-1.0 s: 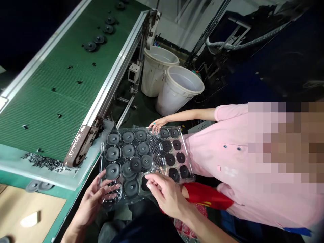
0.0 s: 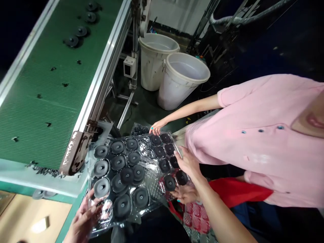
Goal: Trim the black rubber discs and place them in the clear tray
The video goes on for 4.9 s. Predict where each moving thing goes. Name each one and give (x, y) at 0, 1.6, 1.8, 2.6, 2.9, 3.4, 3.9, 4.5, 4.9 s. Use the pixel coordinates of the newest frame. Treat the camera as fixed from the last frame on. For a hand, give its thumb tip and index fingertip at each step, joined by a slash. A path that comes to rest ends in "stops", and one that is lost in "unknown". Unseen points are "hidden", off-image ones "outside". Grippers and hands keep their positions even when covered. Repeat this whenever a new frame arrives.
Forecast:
clear plastic tray: (138, 174) (152, 139) stops
black rubber disc: (127, 176) (144, 143) (145, 144) (142, 144) (140, 145) (119, 148) (101, 137) hidden hidden
black rubber disc: (122, 206) (138, 153) (139, 151) (147, 146) (146, 149) (131, 145) hidden hidden hidden
black rubber disc: (141, 197) (146, 153) (146, 154) (146, 154) (146, 154) (146, 154) (146, 154) (146, 151) (137, 150)
black rubber disc: (138, 173) (149, 146) stops
black rubber disc: (102, 188) (133, 141) stops
black rubber disc: (119, 184) (140, 144) stops
black rubber disc: (134, 158) (150, 137) stops
black rubber disc: (101, 168) (136, 133) stops
black rubber disc: (132, 144) (151, 130) stops
black rubber disc: (101, 151) (138, 127) stops
black rubber disc: (118, 162) (143, 136) stops
black rubber disc: (117, 147) (145, 129) stops
left hand: (97, 205)/(95, 187) (131, 143)/(128, 140) (130, 144)/(126, 142) (142, 144)/(139, 145) (141, 145)/(139, 145) (119, 147)/(115, 149) (121, 152)/(119, 147) (139, 152)/(139, 152) (138, 151)/(139, 151)

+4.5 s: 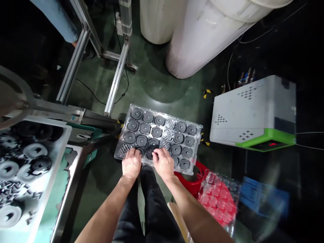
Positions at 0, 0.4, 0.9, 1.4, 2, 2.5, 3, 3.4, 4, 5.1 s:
black rubber disc: (150, 153) (135, 153) (88, 176) hidden hidden hidden hidden hidden hidden hidden
black rubber disc: (154, 143) (154, 143) (154, 143) (154, 143) (153, 142) (27, 162) hidden hidden hidden hidden
black rubber disc: (159, 121) (159, 121) (159, 121) (159, 121) (159, 121) (159, 121) (159, 121) (159, 121) (159, 121) (128, 146)
left hand: (140, 154)/(139, 154) (137, 155)/(138, 154) (87, 173)/(79, 165) (115, 154)/(116, 148) (132, 140)/(132, 139) unknown
right hand: (154, 152)/(153, 152) (156, 146)/(155, 142) (102, 164)/(99, 163) (146, 147)/(143, 144) (154, 145)/(154, 144) (47, 166)/(45, 153) (160, 135)/(159, 132) (158, 135)/(159, 134) (128, 135)/(125, 132) (119, 144)/(120, 141)

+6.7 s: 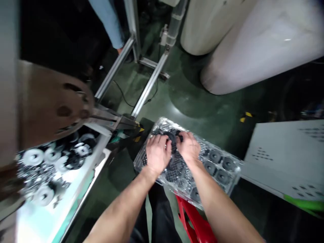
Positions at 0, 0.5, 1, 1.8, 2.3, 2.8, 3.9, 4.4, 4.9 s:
black rubber disc: (178, 138) (82, 185) hidden hidden hidden hidden hidden hidden hidden
left hand: (170, 141)/(169, 139) (72, 189)/(79, 183) outside outside outside unknown
right hand: (180, 136)/(180, 135) (80, 182)/(85, 177) (58, 203)/(86, 176) outside outside outside outside outside unknown

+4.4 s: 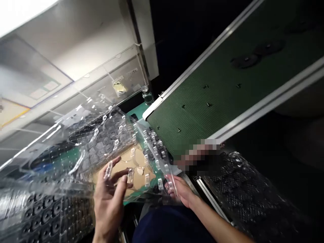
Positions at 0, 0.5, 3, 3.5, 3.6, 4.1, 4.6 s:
clear plastic tray: (106, 159) (118, 184) hidden hidden hidden hidden hidden
black rubber disc: hidden hidden (114, 179) (110, 183) (105, 185) (49, 228) (57, 229)
left hand: (125, 172)/(116, 160) (57, 207)/(73, 194) unknown

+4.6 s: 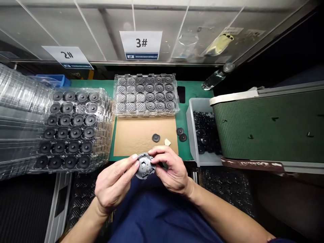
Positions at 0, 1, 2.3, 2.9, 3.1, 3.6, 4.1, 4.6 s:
black rubber disc: (144, 165) (140, 177) (152, 176) (148, 179) (146, 181) (149, 182) (153, 183) (164, 187)
beige trimming block: (168, 142) (166, 144) (169, 169) (163, 180) (163, 180) (165, 182) (168, 179) (166, 172)
left hand: (130, 169)/(140, 164) (136, 185)/(135, 161) (158, 191)/(140, 164) (149, 196)/(134, 164) (140, 189)/(136, 165) (138, 177)/(143, 165) (145, 178)/(149, 166) (157, 178)/(164, 169)
right hand: (154, 164)/(151, 164) (164, 144)/(166, 142) (172, 173)/(168, 173) (165, 178)/(162, 182) (165, 178)/(163, 181) (165, 179)/(164, 184) (168, 180)/(168, 184) (172, 180)/(167, 180)

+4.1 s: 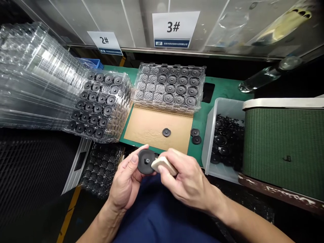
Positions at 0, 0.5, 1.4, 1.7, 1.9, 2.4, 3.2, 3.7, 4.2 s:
black rubber disc: (147, 161) (156, 169) (157, 180) (152, 166) (154, 182) (157, 181) (157, 169) (158, 187) (148, 170)
beige trimming block: (164, 165) (164, 159) (160, 171) (165, 169) (156, 180) (159, 174) (165, 164) (157, 185) (164, 173)
left hand: (139, 154)/(147, 147) (151, 158)/(161, 154) (154, 164)/(163, 159) (148, 161)/(154, 152) (151, 163)/(163, 170) (154, 164)/(164, 169) (152, 165)/(157, 157) (153, 169)/(163, 170) (151, 182)/(141, 162)
right hand: (162, 163)/(160, 167) (166, 164)/(161, 164) (166, 171)/(158, 168) (166, 168)/(164, 173) (162, 178)/(154, 174) (165, 174)/(157, 172) (165, 169)/(162, 171) (164, 182)/(154, 180) (161, 171)/(164, 177)

